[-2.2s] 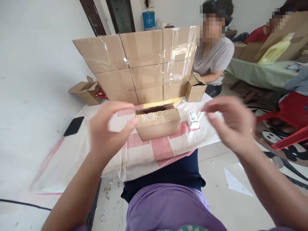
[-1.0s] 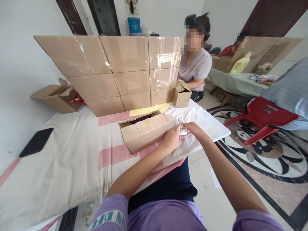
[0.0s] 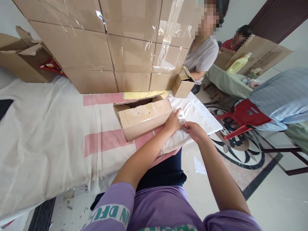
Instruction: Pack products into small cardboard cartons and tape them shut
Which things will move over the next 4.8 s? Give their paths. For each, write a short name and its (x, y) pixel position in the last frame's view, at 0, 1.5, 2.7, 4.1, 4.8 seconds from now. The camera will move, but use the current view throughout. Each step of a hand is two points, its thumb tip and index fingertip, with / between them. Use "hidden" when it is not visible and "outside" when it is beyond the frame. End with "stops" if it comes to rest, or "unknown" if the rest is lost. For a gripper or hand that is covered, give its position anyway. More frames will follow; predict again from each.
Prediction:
small brown cardboard carton: (144, 117) (144, 117) (144, 117) (144, 117) (132, 121)
left hand: (186, 122)/(181, 110) (183, 123)/(184, 122) (178, 126)/(181, 116) (184, 117)/(178, 124) (162, 131)/(164, 132)
right hand: (185, 120)/(188, 125) (184, 125)/(185, 130) (183, 124)/(184, 129) (180, 121)/(179, 127) (153, 110)/(148, 102)

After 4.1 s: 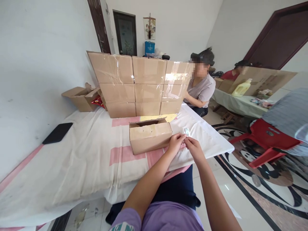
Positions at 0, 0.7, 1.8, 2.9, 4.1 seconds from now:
left hand: (187, 135)/(184, 141) (167, 141)/(169, 143) (139, 127)/(137, 125) (136, 136)/(135, 134) (137, 123)/(137, 112)
right hand: (184, 138)/(185, 144) (162, 128)/(158, 123) (158, 132)/(154, 129) stops

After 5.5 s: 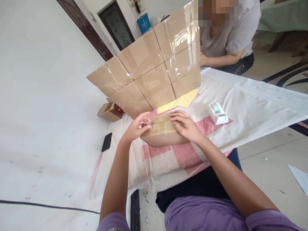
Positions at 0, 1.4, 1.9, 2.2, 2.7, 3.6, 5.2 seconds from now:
small brown cardboard carton: (164, 130) hidden (212, 73) stops
small brown cardboard carton: (110, 112) (110, 112) (110, 112) (110, 110) (112, 110) (150, 127) (178, 119)
red snack packet: (120, 110) (120, 110) (120, 110) (121, 107) (122, 105) (158, 145) hidden
left hand: (150, 126)/(150, 114) (131, 132)/(132, 132) (118, 116)/(106, 119) (118, 113)/(105, 117) (119, 114)/(106, 118) (151, 145)/(134, 132) (168, 143)/(156, 117)

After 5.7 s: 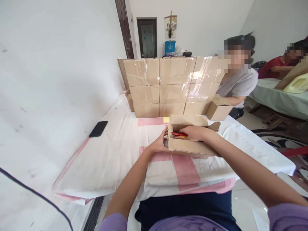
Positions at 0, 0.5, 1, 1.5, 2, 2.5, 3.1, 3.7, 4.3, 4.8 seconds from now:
red snack packet: (180, 135) (187, 136) hidden hidden hidden hidden hidden hidden hidden hidden
left hand: (173, 153)/(169, 125) (175, 151)/(169, 126) (172, 137)/(162, 121) (172, 138)/(173, 132) (171, 139)/(173, 131) (174, 143)/(168, 129) stops
right hand: (182, 136)/(182, 133) (216, 129)/(201, 130) (209, 132)/(211, 121) (210, 137)/(208, 135) (218, 134)/(213, 132) (228, 140)/(222, 143) (225, 135)/(224, 144) (220, 139)/(221, 140) (220, 144)/(223, 143) (220, 145)/(227, 146)

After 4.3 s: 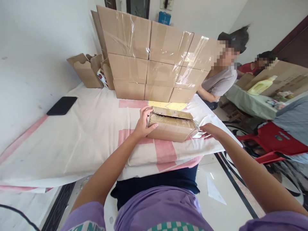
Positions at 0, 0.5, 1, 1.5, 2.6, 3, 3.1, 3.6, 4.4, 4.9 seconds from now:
white tape dispenser: (197, 130) (199, 130) (195, 134) (196, 133) (191, 127) stops
small brown cardboard carton: (170, 124) (171, 125) (170, 125) (170, 125) (156, 119) (152, 118) stops
left hand: (158, 125)/(153, 110) (158, 125)/(153, 110) (158, 125)/(153, 110) (159, 128)/(155, 112) (146, 124)/(140, 106) (195, 147)/(198, 139) (200, 146)/(204, 133) (198, 135)/(198, 122) (196, 134)/(192, 122) (193, 131)/(192, 122)
right hand: (198, 130)/(201, 129) (198, 130)/(203, 132) (197, 131)/(200, 132) (197, 132)/(198, 133) (199, 131)/(197, 134) (201, 131)/(198, 134) (201, 131)/(198, 133) (199, 132)/(201, 136) (200, 133)/(201, 137) (204, 132)/(206, 137)

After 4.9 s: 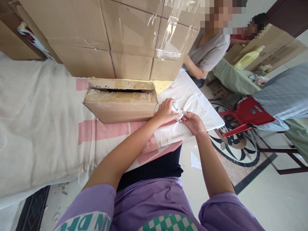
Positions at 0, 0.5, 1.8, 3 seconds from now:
left hand: (177, 114)/(176, 103) (176, 110)/(178, 102) (178, 115)/(184, 114) (179, 114)/(183, 117)

